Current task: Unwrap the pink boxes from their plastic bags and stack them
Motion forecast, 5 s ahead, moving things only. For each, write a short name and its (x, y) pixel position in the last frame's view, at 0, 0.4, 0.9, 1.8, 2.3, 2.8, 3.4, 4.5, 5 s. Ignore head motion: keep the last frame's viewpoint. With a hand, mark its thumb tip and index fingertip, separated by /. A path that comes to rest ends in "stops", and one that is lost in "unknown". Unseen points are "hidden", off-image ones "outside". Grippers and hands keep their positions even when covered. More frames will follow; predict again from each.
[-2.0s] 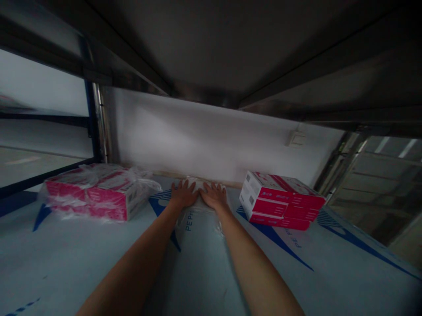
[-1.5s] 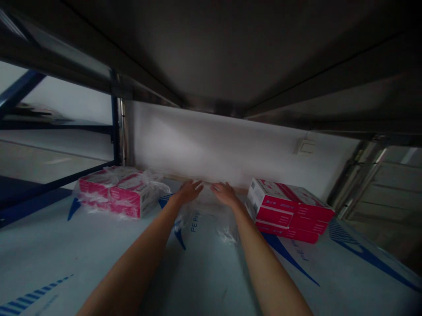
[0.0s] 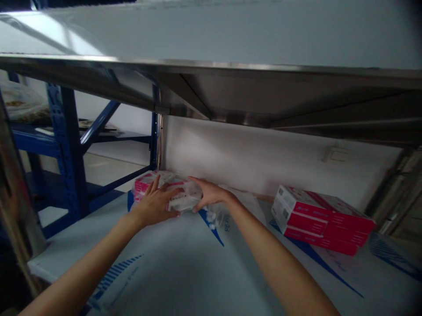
pink and white box: (175, 197) (179, 196) (247, 234) (253, 258) (255, 263) (253, 261) (245, 258) (248, 259) (251, 257)
clear plastic bag: (182, 196) (186, 195) (253, 238) (260, 271) (260, 276) (257, 278) (247, 269) (262, 274) (264, 268)
left hand: (179, 213)/(183, 191) (183, 210)/(192, 182) (244, 259)/(254, 217) (247, 270)/(264, 263) (246, 266)/(264, 265) (248, 288)/(261, 286) (239, 257)/(246, 251) (238, 260)/(244, 263) (249, 269)/(244, 274)
right hand: (195, 213)/(187, 177) (196, 215)/(191, 176) (277, 273)/(260, 207) (274, 263)/(262, 235) (277, 265)/(260, 247) (271, 276)/(260, 257) (273, 269)/(258, 254) (291, 296)/(274, 277) (298, 278)/(293, 285)

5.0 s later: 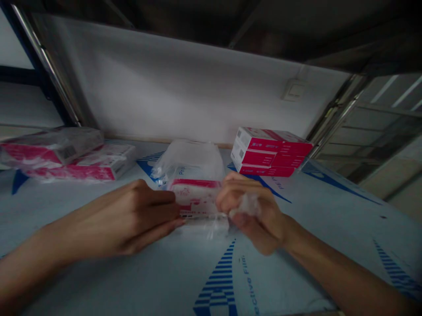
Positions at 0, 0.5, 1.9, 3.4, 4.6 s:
pink and white box: (196, 204) (191, 207) (196, 211) (239, 152) (324, 195)
clear plastic bag: (202, 213) (191, 220) (197, 232) (203, 214) (246, 198)
right hand: (233, 218)/(231, 224) (216, 254)/(239, 259) (206, 191)/(201, 182) (261, 144)/(255, 141) (308, 198)/(304, 181)

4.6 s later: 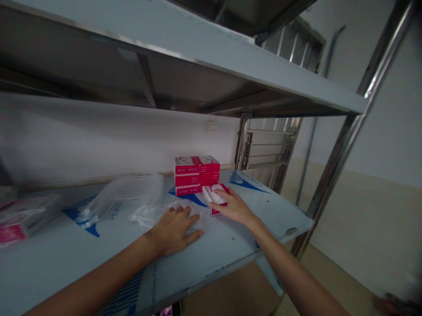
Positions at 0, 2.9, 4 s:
pink and white box: (218, 197) (189, 195) (189, 195)
clear plastic bag: (168, 215) (157, 208) (128, 202)
left hand: (203, 232)/(200, 220) (109, 211)/(106, 219) (118, 214)/(118, 191)
right hand: (211, 202)/(215, 190) (181, 166)/(184, 170) (138, 209)/(137, 185)

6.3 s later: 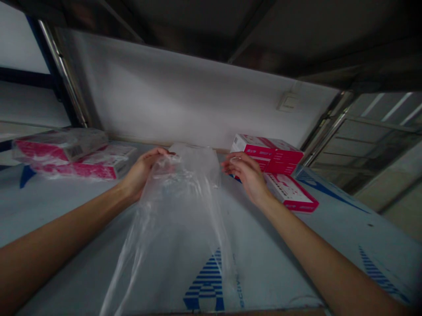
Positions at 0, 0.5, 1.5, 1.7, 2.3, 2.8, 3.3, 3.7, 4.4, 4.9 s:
clear plastic bag: (183, 211) (201, 208) (187, 150) (188, 141) (189, 159) (188, 164) (188, 166) (190, 164) (188, 163) (186, 163)
left hand: (167, 156)/(167, 158) (176, 161)/(178, 161) (177, 122)/(177, 119) (176, 113)/(178, 111) (176, 151)/(182, 141) (186, 154)/(187, 147) (185, 155)/(183, 148) (185, 153)/(183, 146) (184, 148)/(183, 145) (185, 165)/(184, 157)
right hand: (230, 160)/(227, 158) (220, 169)/(223, 154) (216, 137)/(217, 138) (211, 123)/(211, 124) (210, 160)/(208, 151) (190, 154)/(194, 147) (189, 156)/(199, 151) (196, 157)/(201, 151) (207, 161)/(204, 157) (197, 173)/(196, 163)

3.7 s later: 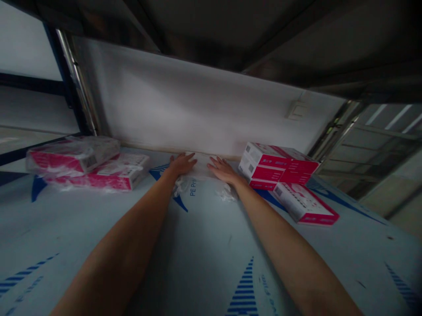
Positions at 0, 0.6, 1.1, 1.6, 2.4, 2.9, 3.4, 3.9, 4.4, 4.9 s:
pink and white box: (75, 155) (75, 155) (75, 155) (75, 155) (96, 155) (100, 148) (217, 202) (227, 224) stops
clear plastic bag: (76, 151) (76, 151) (76, 151) (76, 151) (104, 152) (108, 145) (215, 201) (225, 227) stops
left hand: (195, 161)/(193, 154) (196, 156)/(194, 153) (199, 174)/(195, 166) (185, 163)/(186, 160) (93, 155)/(78, 136) (94, 156)/(68, 120) (204, 227)/(210, 184) (222, 279)/(243, 212) (221, 246)/(233, 237) (220, 245)/(232, 232)
right hand: (207, 165)/(211, 158) (221, 170)/(218, 166) (212, 183)/(209, 172) (218, 176)/(214, 166) (112, 148)/(102, 140) (125, 159)/(113, 132) (232, 157)/(219, 165) (238, 185)/(231, 182) (236, 225)/(234, 217) (241, 224)/(230, 214)

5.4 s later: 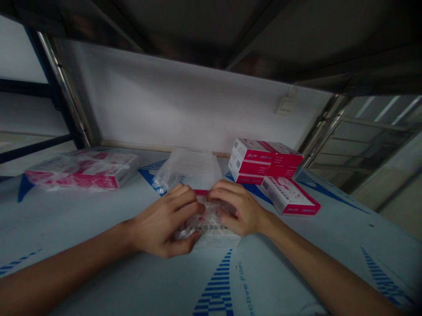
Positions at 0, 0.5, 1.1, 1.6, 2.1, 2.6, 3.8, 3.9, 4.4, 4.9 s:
pink and white box: (207, 218) (206, 218) (205, 218) (203, 215) (203, 216) (207, 216) (209, 216) (209, 217) (217, 221) (232, 185)
clear plastic bag: (206, 220) (200, 220) (196, 221) (200, 223) (199, 226) (200, 235) (202, 240) (203, 242) (195, 242) (208, 228)
left hand: (197, 233)/(204, 219) (189, 234)/(188, 228) (183, 202)/(169, 214) (178, 219)/(179, 225) (178, 224)/(186, 200) (183, 255)/(201, 202) (185, 244)/(203, 198) (184, 246)/(202, 198) (188, 262)/(207, 194) (193, 230)/(199, 179)
right hand: (222, 213)/(209, 206) (215, 214)/(207, 204) (213, 220)/(205, 206) (219, 230)/(231, 224) (218, 226)/(229, 228) (232, 248)/(214, 224) (210, 203)/(213, 203) (212, 204)/(212, 201) (225, 212)/(211, 179) (251, 181)/(250, 158)

